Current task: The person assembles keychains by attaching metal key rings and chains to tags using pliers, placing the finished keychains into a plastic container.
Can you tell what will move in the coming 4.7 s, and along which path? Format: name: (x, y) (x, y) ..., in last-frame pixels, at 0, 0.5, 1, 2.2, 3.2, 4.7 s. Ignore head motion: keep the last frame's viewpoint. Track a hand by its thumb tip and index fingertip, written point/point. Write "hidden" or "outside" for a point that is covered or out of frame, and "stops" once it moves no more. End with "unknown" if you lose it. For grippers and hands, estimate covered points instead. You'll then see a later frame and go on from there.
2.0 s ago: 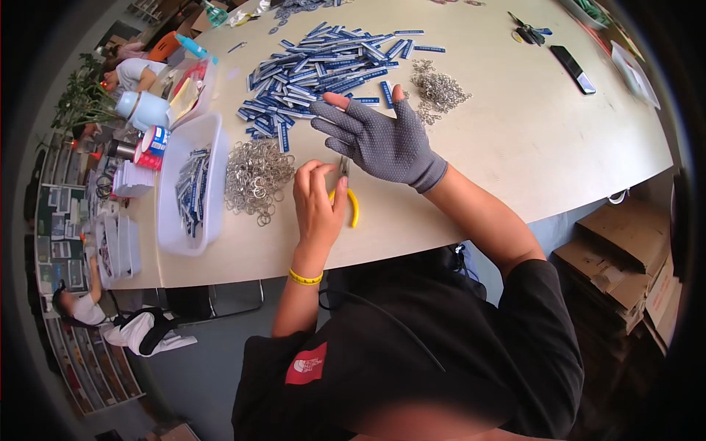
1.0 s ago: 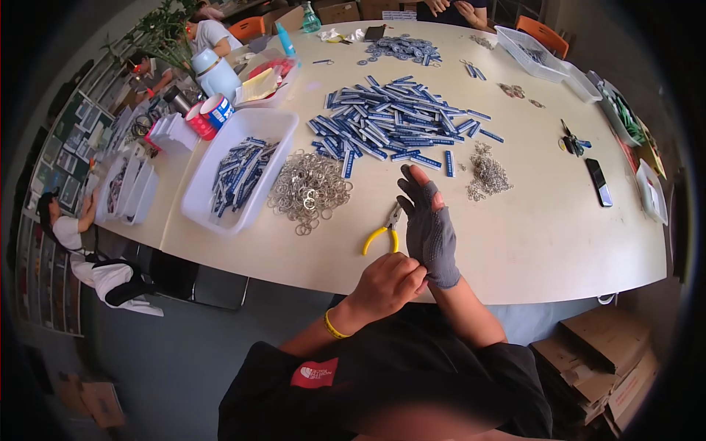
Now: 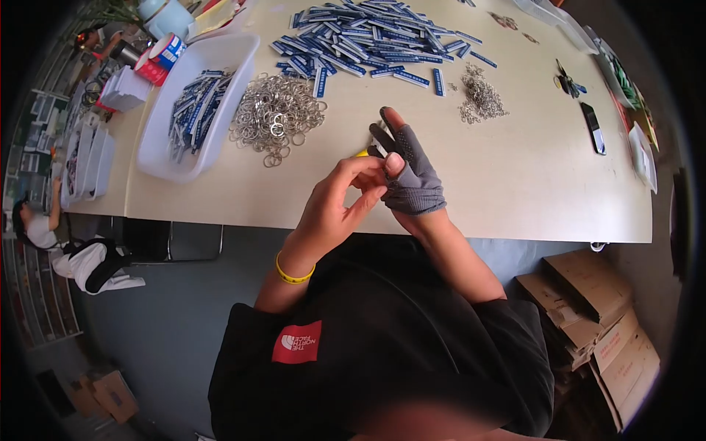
grey work glove: (413, 176) (378, 186) (361, 189) (366, 195) (377, 191) (408, 185)
left hand: (384, 194)/(379, 171) (343, 163)/(340, 162) (298, 172)/(314, 142) (325, 165)/(336, 156) (338, 159)/(330, 147) (395, 178)/(387, 170)
right hand: (386, 154)/(389, 114) (356, 156)/(342, 145) (358, 226)/(344, 203) (357, 213)/(344, 172) (358, 202)/(352, 188) (412, 215)/(448, 143)

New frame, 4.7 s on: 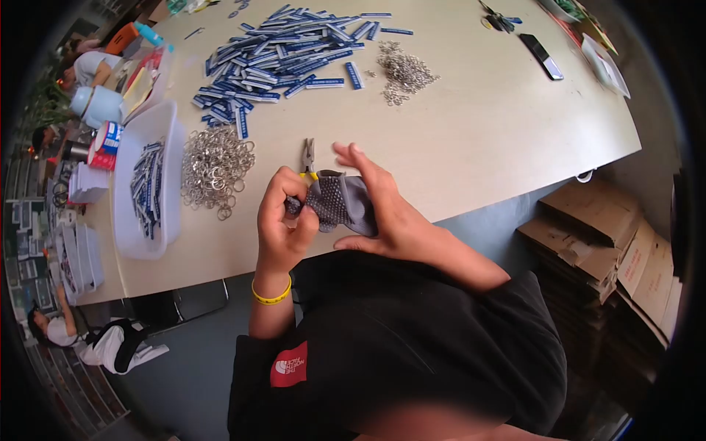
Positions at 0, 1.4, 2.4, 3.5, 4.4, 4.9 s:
grey work glove: (334, 203) (509, 126) stops
yellow-handled pliers: (309, 165) (309, 165) (387, 137) (344, 129) (387, 83) (359, 121)
left hand: (314, 204)/(303, 200) (297, 184)/(286, 175) (232, 168)/(229, 166) (314, 141)/(315, 128) (320, 137)/(322, 137) (325, 139)/(323, 140)
right hand: (345, 233)/(349, 150) (447, 108)/(428, 110) (370, 148)/(361, 150) (334, 139)/(332, 131) (377, 86)/(381, 80) (339, 131)/(339, 129)

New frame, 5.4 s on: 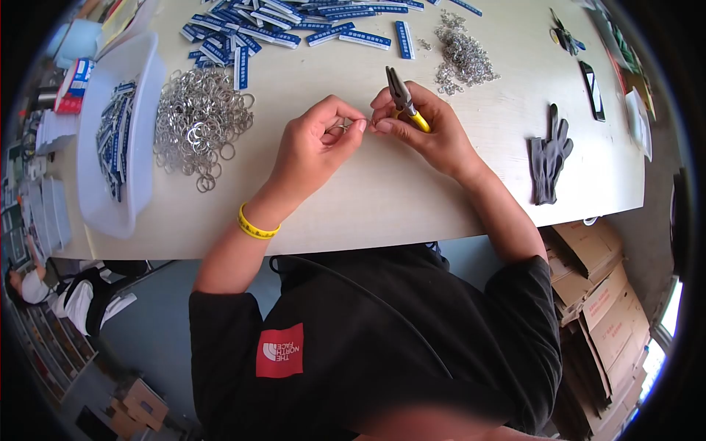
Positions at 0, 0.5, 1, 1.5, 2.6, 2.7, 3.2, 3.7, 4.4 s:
yellow-handled pliers: (406, 104) (401, 118) (371, 36) (415, 63) (420, 73) (402, 82) (404, 77) (418, 76) (389, 106)
metal key ring with chain: (343, 125) (351, 133) (325, 109) (349, 114) (351, 112) (349, 111) (329, 119) (345, 117) (325, 113)
small metal jump ring: (370, 122) (373, 122) (345, 99) (356, 111) (356, 110) (354, 109) (355, 109) (351, 114) (330, 109)
blue and white tag: (365, 39) (365, 39) (357, 40) (381, 80) (391, 86) (382, 94) (380, 93) (382, 97) (335, 118)
left hand: (360, 128)/(357, 125) (366, 130)/(357, 127) (340, 109)/(333, 106) (347, 122)/(343, 119) (347, 119)/(341, 117) (345, 120)/(341, 118) (351, 120)/(340, 111) (343, 123)/(339, 118) (322, 117)/(321, 107)
right hand: (380, 125)/(374, 109) (380, 127)/(381, 110) (368, 47)/(373, 28) (379, 90)/(368, 67) (380, 94)/(374, 80) (373, 107)/(368, 94) (363, 108)/(361, 89) (382, 104)/(369, 81) (379, 115)/(373, 93)

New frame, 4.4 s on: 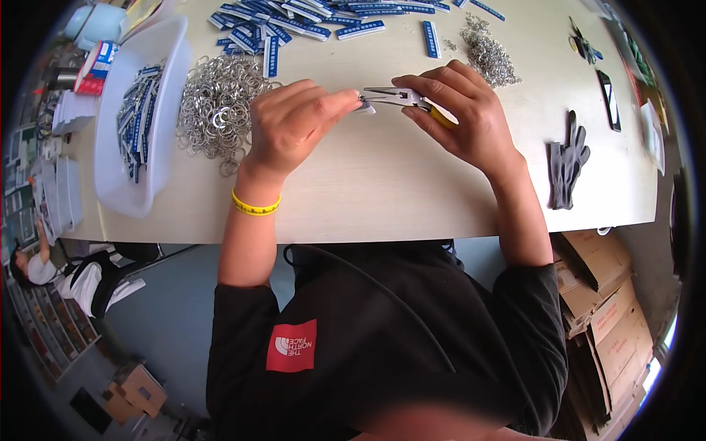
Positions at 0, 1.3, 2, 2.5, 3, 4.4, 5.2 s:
yellow-handled pliers: (417, 101) (405, 107) (399, 109) (412, 109) (411, 106) (410, 97) (472, 69)
metal key ring with chain: (357, 100) (339, 114) (338, 116) (344, 124) hidden hidden hidden
small metal jump ring: (363, 97) (354, 95) (347, 99) (362, 106) hidden hidden hidden
blue and white tag: (366, 107) (347, 80) (337, 73) (365, 83) hidden hidden hidden
metal key ring with chain: hidden hidden hidden hidden hidden (376, 110) (358, 101)
left hand: (354, 105)/(355, 94) (358, 105)/(346, 99) (349, 101)/(347, 98) (369, 112)/(358, 108) (107, 100)/(98, 92) (385, 114)/(382, 105) (370, 105)/(373, 105)
right hand: (409, 107)/(404, 85) (403, 114)/(400, 94) (401, 115)/(398, 94) (411, 115)/(404, 94) (415, 110)/(395, 91) (400, 111)/(404, 100) (464, 76)/(466, 65)

